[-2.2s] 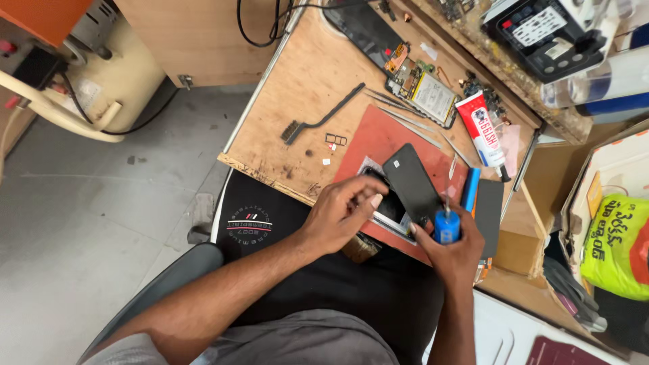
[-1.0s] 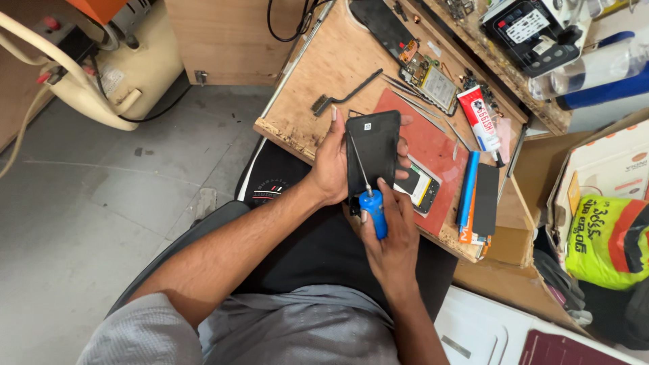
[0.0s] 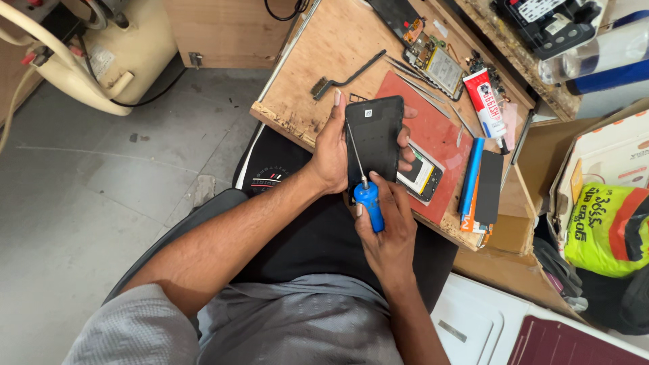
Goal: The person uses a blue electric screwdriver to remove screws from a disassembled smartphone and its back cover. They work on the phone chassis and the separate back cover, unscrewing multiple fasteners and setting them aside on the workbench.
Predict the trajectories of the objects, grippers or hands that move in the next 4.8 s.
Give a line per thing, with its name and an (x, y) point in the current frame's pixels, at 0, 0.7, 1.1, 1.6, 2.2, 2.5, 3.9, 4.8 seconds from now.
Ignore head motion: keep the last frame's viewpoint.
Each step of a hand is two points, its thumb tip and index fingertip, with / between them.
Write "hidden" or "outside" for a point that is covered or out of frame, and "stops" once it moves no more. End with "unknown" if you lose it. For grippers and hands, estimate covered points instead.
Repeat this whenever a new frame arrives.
black phone back cover: (374, 140) (372, 136) (371, 138) (367, 139) (368, 139) (366, 138) (363, 138) (361, 141)
blue electric screwdriver: (368, 200) (366, 202) (368, 202) (362, 205) (365, 208) (367, 210) (364, 215) (363, 223)
left hand: (334, 90)/(412, 114) (331, 87)/(409, 107) (333, 84)/(410, 107) (331, 82)/(403, 116) (336, 80)/(393, 124) (332, 77)/(385, 120) (333, 69)/(372, 119) (337, 77)/(369, 116)
right hand: (361, 205)/(374, 174) (358, 207)/(370, 177) (360, 207)/(375, 175) (356, 212)/(368, 180) (358, 216)/(371, 182) (359, 216)/(372, 183) (357, 220)/(369, 187) (356, 230)/(367, 197)

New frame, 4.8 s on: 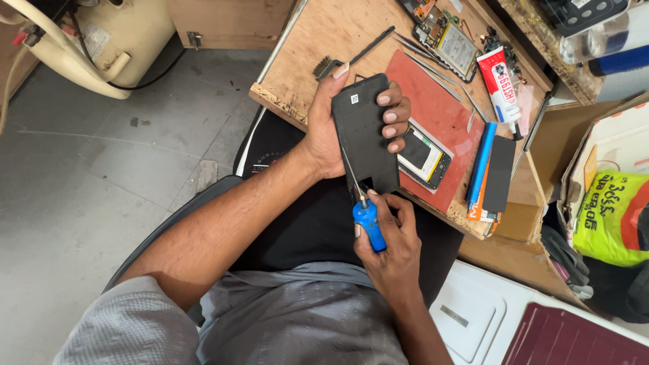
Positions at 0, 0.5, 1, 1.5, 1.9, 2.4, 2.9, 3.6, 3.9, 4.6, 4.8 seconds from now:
black phone back cover: (365, 133) (363, 131) (363, 132) (361, 131) (359, 130) (358, 128) (356, 126) (355, 125) (355, 125) (359, 117) (365, 99)
blue electric screwdriver: (367, 218) (367, 220) (366, 222) (368, 225) (368, 228) (368, 232) (370, 237) (373, 241) (373, 244) (373, 238) (374, 225)
left hand: (340, 64)/(374, 106) (338, 63)/(370, 105) (335, 62)/(369, 102) (335, 59)/(368, 100) (331, 57)/(365, 100) (326, 55)/(361, 96) (324, 53)/(360, 94) (321, 50)/(359, 92) (322, 49)/(359, 91) (322, 47)/(384, 77) (350, 70)/(418, 78)
right hand: (360, 226)/(372, 191) (358, 228)/(371, 194) (358, 230)/(371, 195) (359, 234)/(374, 196) (361, 239)/(375, 200) (361, 241)/(374, 204) (364, 247)/(375, 208) (366, 252)/(377, 214) (366, 253)/(378, 216) (368, 249)/(378, 211) (366, 235)/(378, 198)

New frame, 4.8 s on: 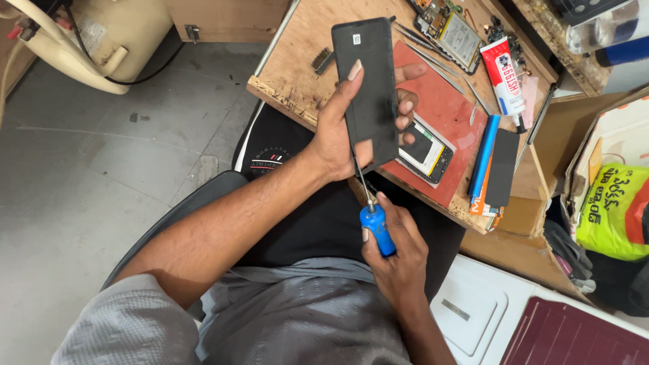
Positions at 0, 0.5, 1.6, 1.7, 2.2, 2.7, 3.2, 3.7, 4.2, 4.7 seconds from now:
black phone back cover: (367, 93) (363, 84) (358, 83) (359, 83) (362, 83) (362, 83) (366, 83) (366, 80) (370, 81) (375, 82)
blue electric screwdriver: (375, 222) (367, 228) (357, 242) (356, 242) (355, 242) (366, 240) (386, 228) (377, 230) (388, 225) (384, 226)
left hand: (352, 62)/(423, 71) (332, 46)/(421, 56) (335, 51)/(415, 54) (335, 51)/(416, 53) (337, 55)/(419, 55) (336, 45)/(420, 54) (339, 45)/(419, 52) (337, 47)/(418, 52) (340, 47)/(419, 60) (355, 50)/(421, 66)
right hand: (368, 232)/(380, 194) (362, 238)/(373, 199) (350, 244)/(360, 209) (349, 242)/(360, 208) (348, 243)/(358, 208) (360, 245)/(370, 208) (381, 232)/(394, 201) (372, 238)/(383, 204) (381, 231)/(397, 198) (377, 232)/(393, 200)

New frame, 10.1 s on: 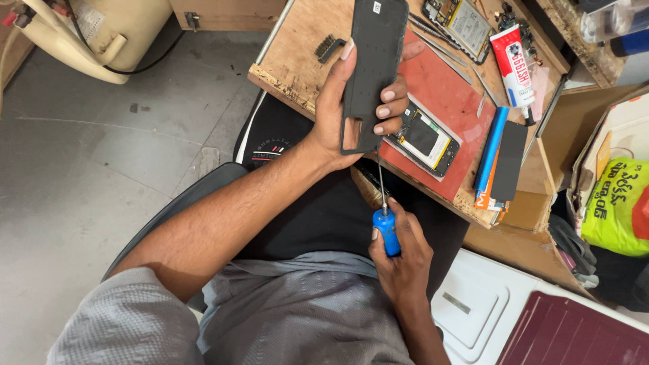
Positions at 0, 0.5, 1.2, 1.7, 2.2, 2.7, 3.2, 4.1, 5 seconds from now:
black phone back cover: (372, 72) (374, 74) (370, 73) (370, 73) (371, 75) (374, 76) (401, 120) (410, 134) (416, 125)
left hand: (345, 43)/(420, 46) (346, 46)/(420, 44) (345, 46)/(418, 42) (342, 47)/(415, 40) (345, 47)/(418, 44) (344, 47)/(420, 47) (397, 71)/(453, 124) (408, 91)/(454, 145) (403, 84)/(461, 125)

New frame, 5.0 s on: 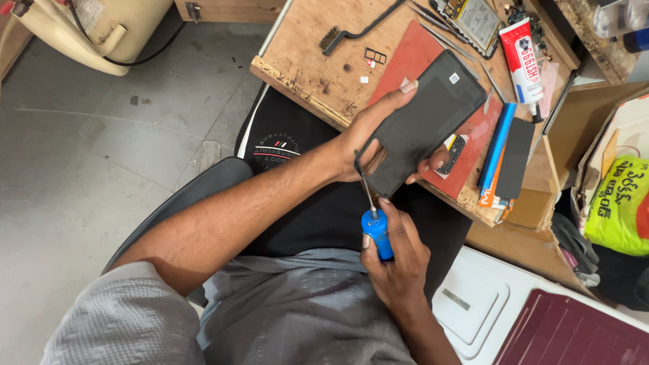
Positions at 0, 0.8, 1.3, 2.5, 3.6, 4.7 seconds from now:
black phone back cover: (421, 123) (400, 93) (385, 83) (388, 68) (383, 73) (378, 69)
blue electric screwdriver: (375, 227) (368, 228) (363, 232) (372, 231) (367, 236) (366, 239)
left hand: (409, 81)/(466, 124) (370, 61)/(444, 73) (346, 58)/(422, 53) (346, 50)/(417, 55) (344, 54)/(414, 36) (339, 53)/(409, 30)
right hand: (369, 233)/(383, 197) (362, 236)/(373, 198) (356, 235)/(366, 201) (367, 233)/(379, 200) (363, 232)/(371, 201) (363, 237)/(368, 207)

